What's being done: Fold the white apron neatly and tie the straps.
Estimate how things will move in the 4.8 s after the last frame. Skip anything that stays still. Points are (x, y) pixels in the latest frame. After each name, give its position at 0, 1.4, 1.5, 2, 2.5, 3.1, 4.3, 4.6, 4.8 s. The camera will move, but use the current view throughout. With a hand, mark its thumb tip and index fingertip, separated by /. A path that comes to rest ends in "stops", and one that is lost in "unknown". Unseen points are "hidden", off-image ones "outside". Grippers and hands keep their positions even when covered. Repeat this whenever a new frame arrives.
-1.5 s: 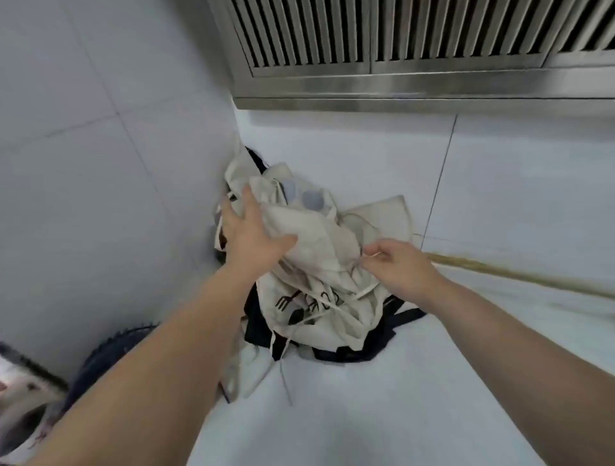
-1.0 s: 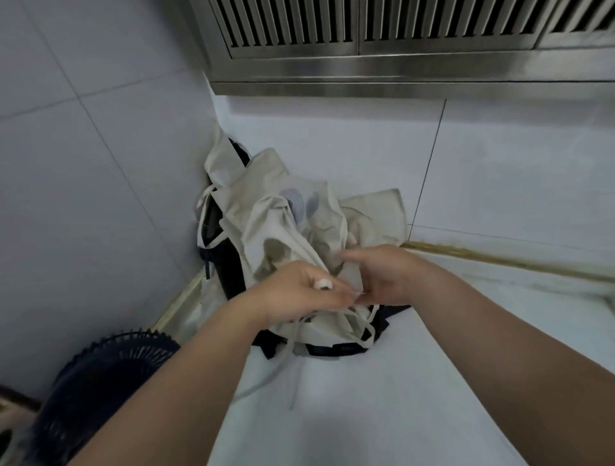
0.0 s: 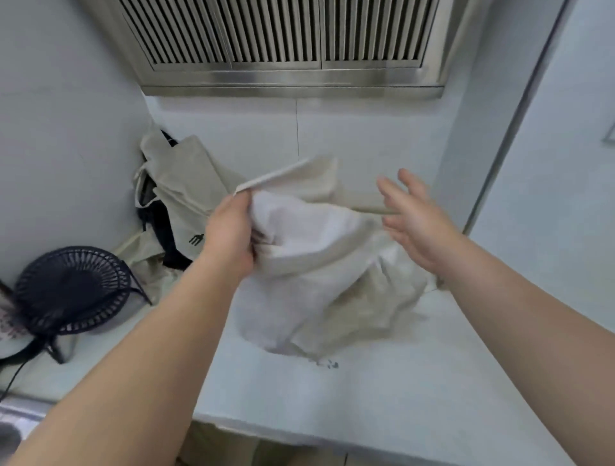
white apron with gray utensil print: (322, 259) (434, 413) (448, 434) outside hidden outside outside outside outside
left hand: (251, 189)/(263, 192) (468, 394)/(447, 333) (467, 371)/(485, 355) unknown
right hand: (375, 178)/(391, 170) (500, 302)/(475, 274) (550, 330)/(555, 278) outside unknown

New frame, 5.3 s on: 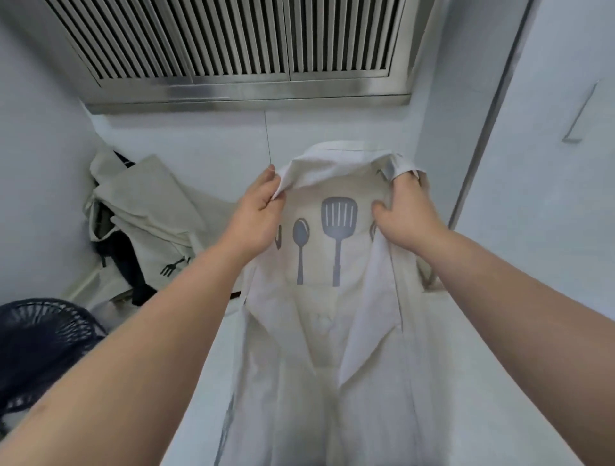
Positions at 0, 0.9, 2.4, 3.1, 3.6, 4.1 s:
white apron with gray utensil print: (332, 303) (321, 296) (312, 312) (321, 300) (313, 307) (306, 311)
left hand: (281, 192)/(294, 178) (283, 274)/(286, 274) (274, 279)/(280, 279) (286, 285)/(281, 273) (276, 291)/(273, 287) (258, 291)/(256, 278)
right hand: (376, 198)/(389, 155) (346, 268)/(351, 259) (330, 261)/(326, 261) (339, 269)/(346, 266) (319, 294)/(320, 281) (296, 294)/(303, 269)

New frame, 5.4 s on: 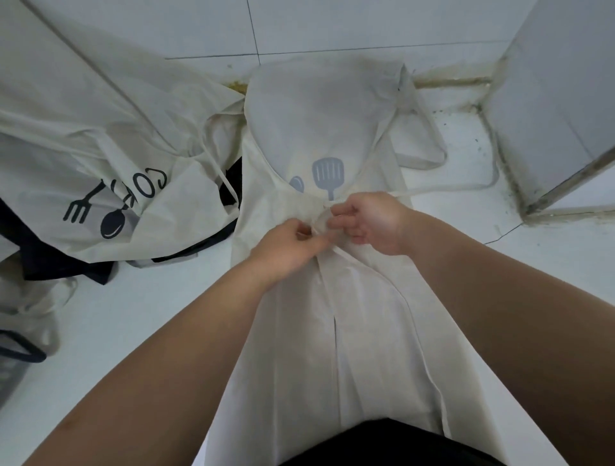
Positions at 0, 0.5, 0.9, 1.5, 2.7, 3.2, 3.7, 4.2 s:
white apron with gray utensil print: (332, 264) (335, 252) (337, 249) (347, 294) (362, 409) (354, 395) (361, 396) (362, 391)
left hand: (333, 229)/(318, 237) (322, 215)/(324, 225) (329, 199)/(320, 207) (351, 322)/(335, 301) outside outside outside outside
right hand: (340, 210)/(326, 222) (378, 201)/(413, 163) (404, 199)/(429, 173) (412, 306)/(412, 271) outside outside outside outside

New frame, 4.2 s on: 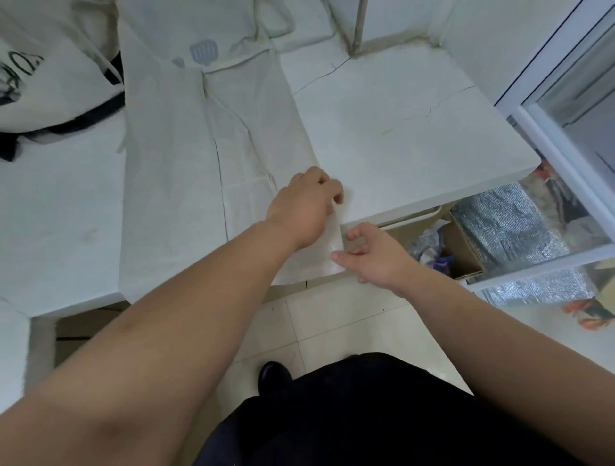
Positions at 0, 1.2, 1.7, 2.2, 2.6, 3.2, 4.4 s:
white apron with gray utensil print: (216, 139) (206, 147) (206, 139) (196, 147) (195, 144) (204, 125) (213, 100)
left hand: (325, 203)/(337, 196) (217, 252)/(210, 246) (229, 252)/(229, 228) (205, 257)/(197, 230) (172, 254)/(173, 232) (168, 130)/(167, 117) (194, 71)/(193, 81)
right hand: (329, 251)/(343, 238) (264, 254)/(261, 221) (255, 245)/(260, 239) (242, 230)/(252, 223) (254, 221)/(271, 195) (233, 88)/(242, 75) (232, 59)/(240, 62)

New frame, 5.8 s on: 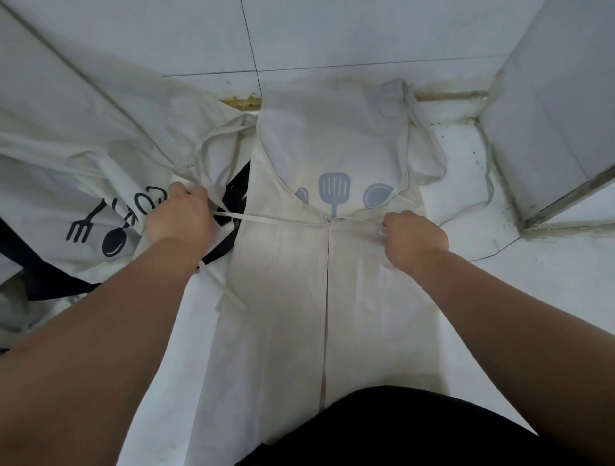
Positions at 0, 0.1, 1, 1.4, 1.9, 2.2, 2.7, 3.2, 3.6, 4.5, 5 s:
white apron with gray utensil print: (329, 259) (329, 258) (326, 277) (325, 343) (319, 425) (319, 445) (321, 433) (323, 425) (320, 429) outside outside
left hand: (190, 210)/(187, 196) (171, 206)/(171, 193) (239, 294)/(232, 264) (253, 439)/(238, 389) outside outside outside outside outside outside outside
right hand: (397, 232)/(390, 223) (399, 232)/(392, 222) (399, 280)/(401, 250) (392, 441)/(414, 388) outside outside outside outside outside outside outside

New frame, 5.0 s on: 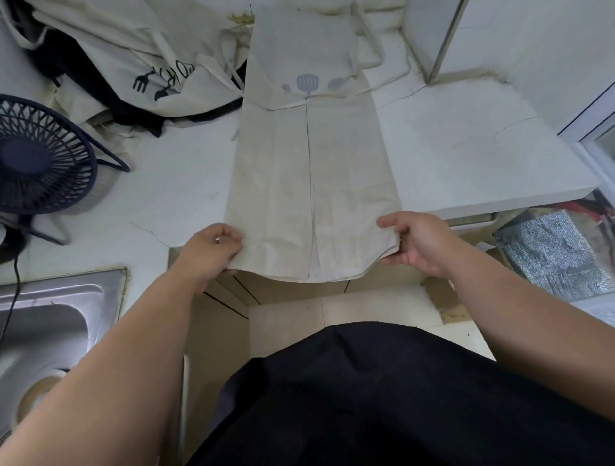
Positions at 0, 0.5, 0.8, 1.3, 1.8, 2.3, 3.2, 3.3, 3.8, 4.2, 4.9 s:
white apron with gray utensil print: (310, 154) (305, 136) (304, 133) (303, 132) (304, 136) (307, 114) (314, 111) (314, 112) (315, 100) (316, 100) (321, 98)
left hand: (240, 241)/(241, 236) (228, 217)/(224, 240) (227, 208)/(221, 236) (237, 215)/(216, 201) (267, 250)/(254, 204) (233, 186)/(233, 192) (250, 184)/(247, 187) (243, 180)/(240, 166) (234, 178)/(241, 170) (245, 170)/(242, 179) (249, 160)/(261, 160)
right hand: (385, 229)/(373, 225) (385, 215)/(390, 229) (387, 215)/(390, 229) (394, 211)/(400, 203) (388, 232)/(391, 201) (394, 183)/(409, 200) (391, 189)/(397, 180) (391, 189)/(399, 176) (391, 179)/(389, 177) (394, 163)/(407, 172) (395, 155)/(395, 159)

